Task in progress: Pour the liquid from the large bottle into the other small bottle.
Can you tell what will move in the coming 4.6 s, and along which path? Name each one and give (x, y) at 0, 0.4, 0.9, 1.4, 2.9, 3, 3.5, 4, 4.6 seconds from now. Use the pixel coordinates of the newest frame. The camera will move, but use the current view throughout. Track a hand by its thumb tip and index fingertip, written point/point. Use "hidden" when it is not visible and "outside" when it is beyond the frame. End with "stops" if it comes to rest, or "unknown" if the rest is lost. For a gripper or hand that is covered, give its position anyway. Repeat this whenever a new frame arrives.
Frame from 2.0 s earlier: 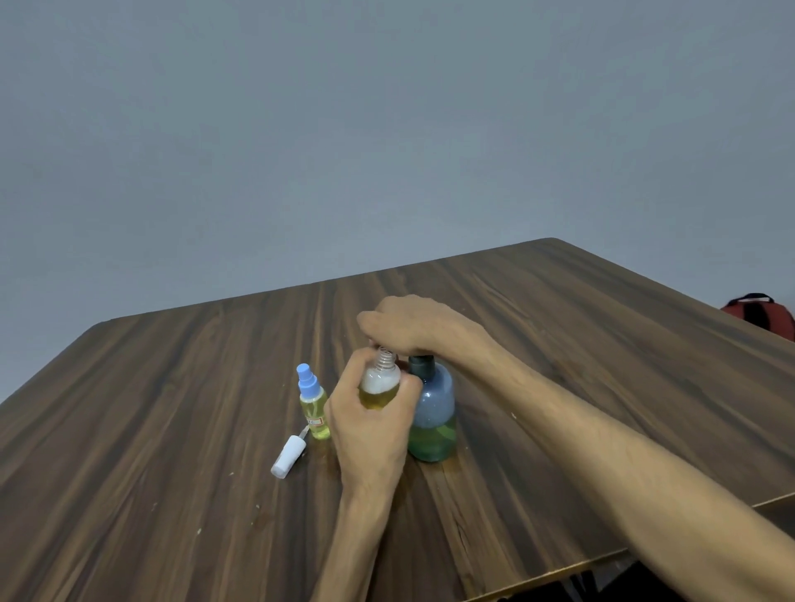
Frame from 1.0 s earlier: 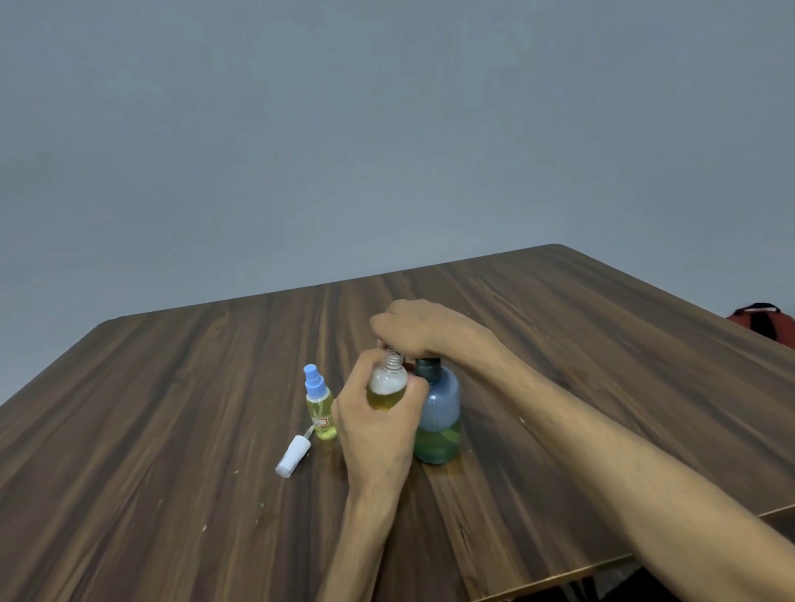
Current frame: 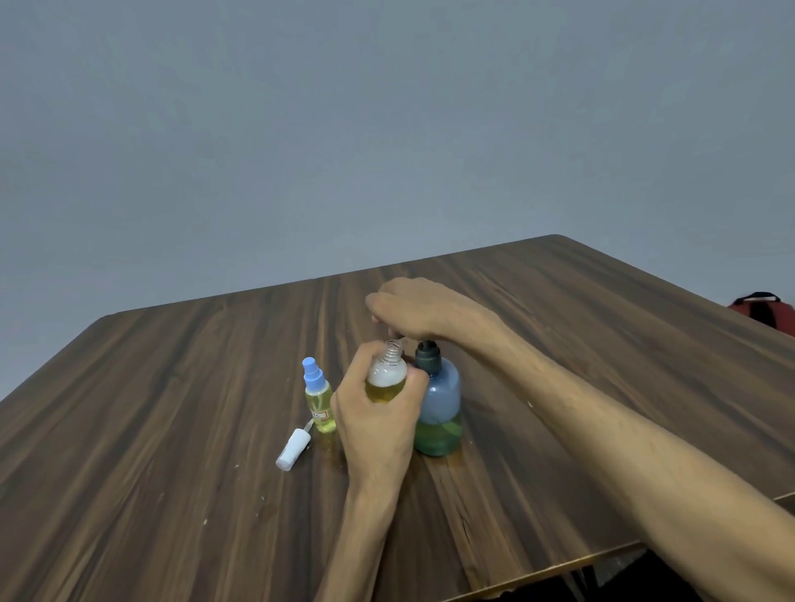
right hand: (375, 307)/(382, 332) (374, 309)/(387, 334) (375, 315)/(389, 339) (376, 313)/(392, 335) (386, 312)/(387, 323) (388, 320)/(390, 331) (381, 316)/(388, 340) (380, 319)/(393, 338) (373, 314)/(389, 331)

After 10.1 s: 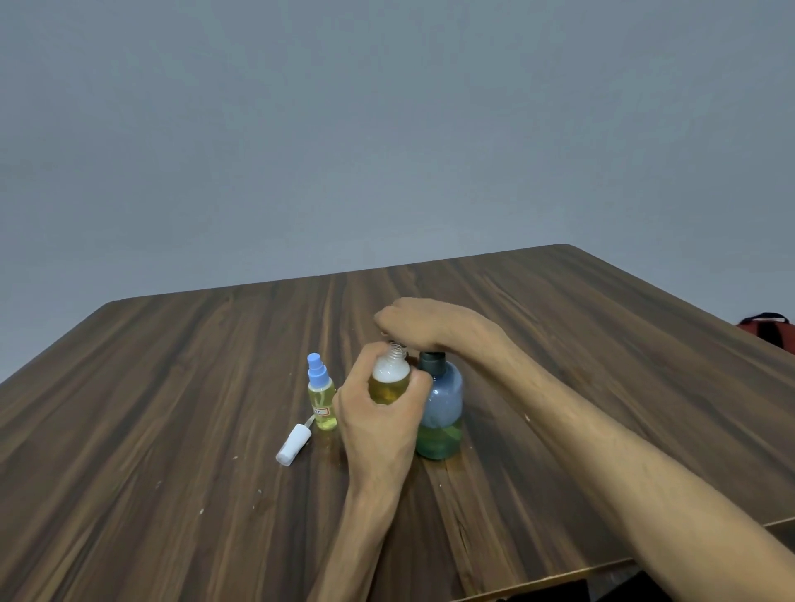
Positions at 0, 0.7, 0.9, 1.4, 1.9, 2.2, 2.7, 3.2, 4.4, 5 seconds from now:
right hand: (395, 316)/(400, 326) (385, 307)/(381, 333) (388, 310)/(379, 333) (386, 300)/(389, 324) (392, 308)/(402, 323) (388, 307)/(399, 319) (390, 312)/(401, 325) (390, 307)/(401, 319) (391, 312)/(402, 323) (393, 315)/(399, 330)

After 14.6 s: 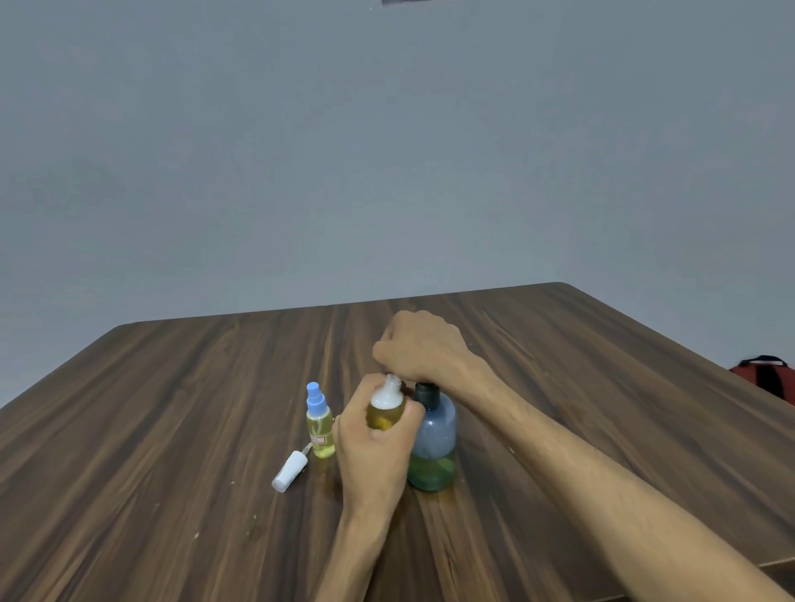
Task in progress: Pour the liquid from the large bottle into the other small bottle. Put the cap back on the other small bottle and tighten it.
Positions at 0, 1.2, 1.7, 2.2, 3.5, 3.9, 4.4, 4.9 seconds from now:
small clear bottle of yellow liquid: (385, 408) (385, 408) (385, 408) (366, 407) (323, 477) (277, 500) (271, 497) (260, 500)
white spray cap with tube: (291, 470) (291, 470) (291, 470) (291, 470) (291, 470) (291, 470) (280, 429) (268, 382)
large blue-green pump bottle: (432, 434) (433, 436) (432, 434) (428, 430) (403, 414) stops
left hand: (408, 401)/(406, 401) (409, 400)/(411, 394) (408, 401)/(408, 390) (389, 387)/(383, 382) (345, 490)/(332, 453) (297, 514)/(282, 471) (287, 521)/(263, 481) (282, 515)/(252, 481)
right hand: (390, 348)/(399, 359) (394, 349)/(402, 361) (396, 339)/(388, 359) (425, 351)/(409, 360) (395, 407)/(377, 407) (297, 494)/(289, 477) (305, 476)/(300, 475) (273, 387)/(277, 371)

